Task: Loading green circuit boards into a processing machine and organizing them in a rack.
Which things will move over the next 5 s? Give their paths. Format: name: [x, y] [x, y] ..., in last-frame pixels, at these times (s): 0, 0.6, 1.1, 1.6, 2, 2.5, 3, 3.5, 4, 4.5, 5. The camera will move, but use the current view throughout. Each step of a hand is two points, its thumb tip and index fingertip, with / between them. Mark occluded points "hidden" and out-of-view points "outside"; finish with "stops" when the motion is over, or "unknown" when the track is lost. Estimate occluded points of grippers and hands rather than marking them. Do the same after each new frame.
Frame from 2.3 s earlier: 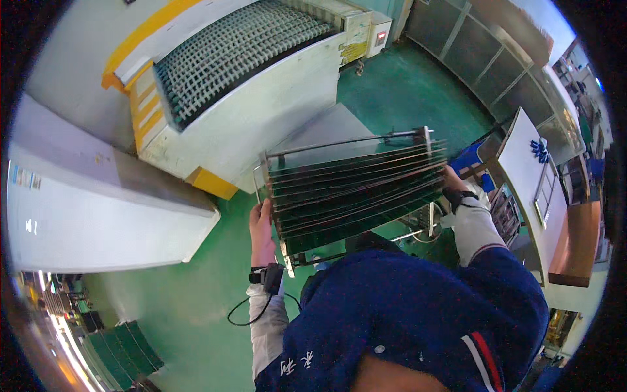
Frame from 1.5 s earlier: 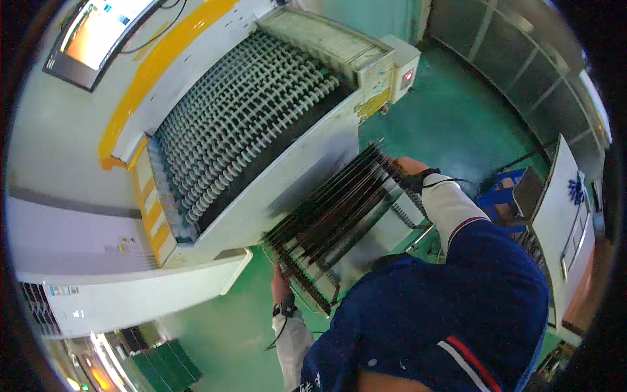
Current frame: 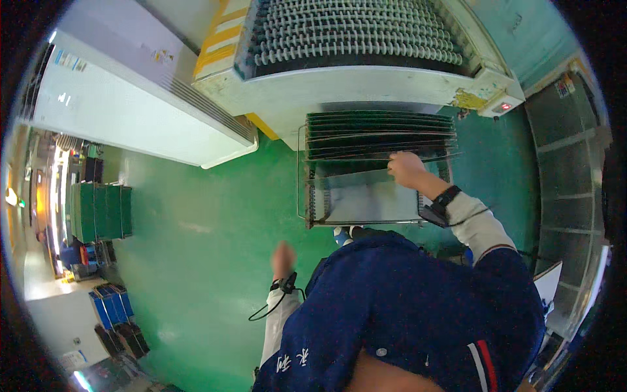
green circuit board: [377, 162] [351, 103] [350, 87] [383, 53] [392, 48] [406, 38] [408, 30] [370, 3] outside outside outside
green circuit board: hidden hidden [345, 91] [316, 63] [325, 49] [305, 40] [300, 34] [300, 68] [305, 80] [326, 71] [343, 57]
left hand: [282, 241]/[287, 244] [318, 205]/[325, 203] [312, 177]/[320, 172] [285, 125]/[293, 121] [306, 98]/[313, 96] [250, 90]/[258, 90] [228, 88]/[234, 88] [256, 157]/[259, 154] [283, 179]/[286, 174] [321, 162]/[324, 161] [355, 140]/[358, 149]
right hand: [391, 173]/[394, 171] [424, 111]/[424, 110] [392, 66]/[388, 68] [420, 38]/[414, 40] [431, 40]/[425, 41] [430, 40]/[436, 28] [414, 64]/[417, 43] [390, 23]/[390, 8] [358, 20]/[357, 4] [356, 6]/outside [358, 2]/outside

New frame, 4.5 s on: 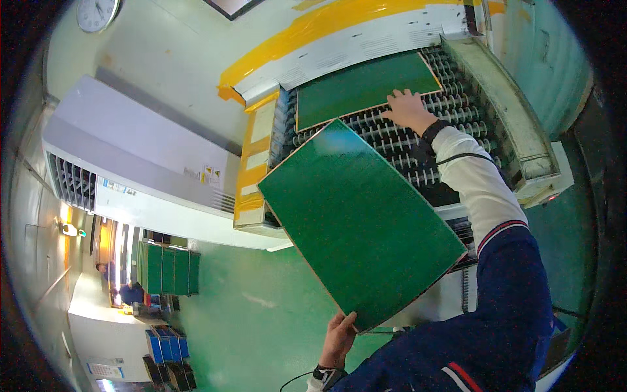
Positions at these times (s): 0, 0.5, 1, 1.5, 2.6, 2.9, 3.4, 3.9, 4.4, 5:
green circuit board: [358, 223] [372, 213] [398, 210] [390, 179] [377, 161] [352, 177] stops
green circuit board: hidden hidden hidden hidden hidden [403, 292] [400, 288] [403, 269] stops
left hand: [352, 314]/[356, 310] [381, 300]/[384, 305] [441, 288]/[450, 289] [391, 312]/[394, 304] [353, 343]/[357, 338] [351, 338]/[354, 335] [350, 353]/[353, 350] [347, 361]/[351, 359] [341, 359]/[343, 358] [337, 363]/[341, 361]
right hand: [386, 115]/[392, 99] [388, 107]/[398, 93] [381, 197]/[383, 165] [388, 181]/[375, 152] [375, 170]/[367, 152] [395, 287]/[393, 274] [416, 287]/[416, 276] [422, 256]/[426, 248] [427, 256]/[427, 246] [428, 252]/[428, 241]

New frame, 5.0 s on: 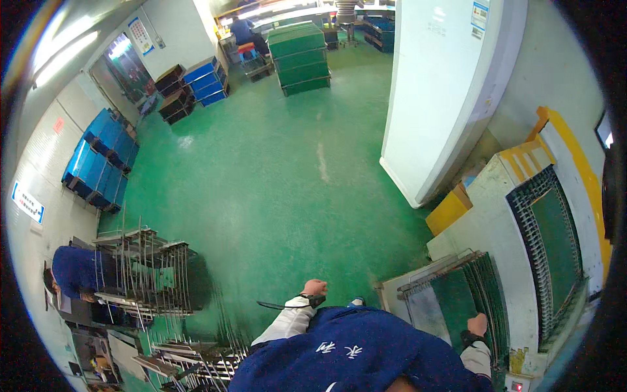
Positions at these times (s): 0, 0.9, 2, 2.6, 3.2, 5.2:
left hand: [326, 282]/[326, 283] [333, 277]/[333, 280] [333, 283]/[331, 284] [333, 282]/[332, 283] [332, 283]/[332, 284] [336, 297]/[336, 297]

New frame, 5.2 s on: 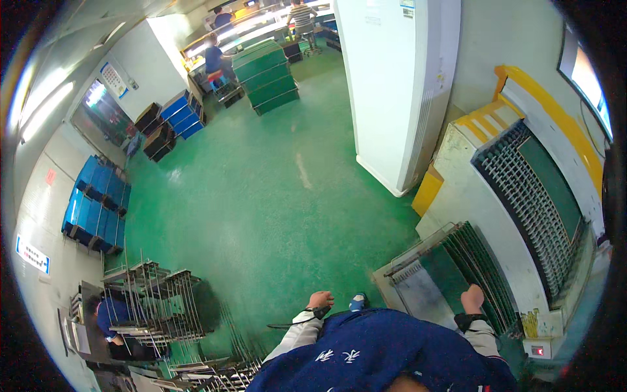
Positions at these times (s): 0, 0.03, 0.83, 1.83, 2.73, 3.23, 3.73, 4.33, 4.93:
green circuit board: [451, 282] [451, 282] [450, 281] [449, 280] [451, 280] [476, 276] [535, 226] [542, 217] [544, 208]
right hand: [468, 293]/[471, 291] [468, 293]/[470, 292] [467, 294]/[469, 291] [467, 294]/[470, 292] [464, 295]/[467, 293] [495, 285]/[502, 281] [537, 276]/[546, 264] [541, 239]/[540, 239] [539, 226]/[530, 225]

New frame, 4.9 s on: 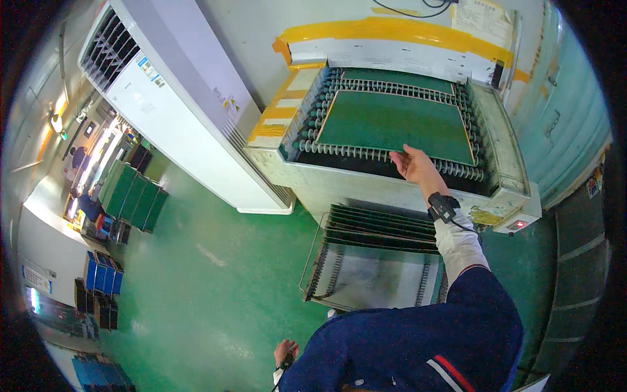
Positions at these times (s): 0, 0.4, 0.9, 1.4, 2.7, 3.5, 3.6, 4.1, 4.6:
green circuit board: [397, 124] [397, 123] [395, 120] [397, 114] [393, 100] stops
left hand: [286, 341]/[286, 341] [287, 336]/[287, 335] [283, 338]/[286, 337] [286, 340]/[286, 339] [307, 338]/[309, 338] [309, 337]/[311, 337] [309, 334]/[312, 333] [313, 323]/[314, 320] [305, 331]/[309, 329]
right hand: [405, 143]/[396, 151] [403, 145]/[392, 154] [392, 145]/[394, 135] [394, 140]/[396, 127] [382, 252]/[381, 244] [380, 261]/[381, 252] [383, 258]/[385, 252] [386, 253]/[391, 248] [387, 251]/[392, 242]

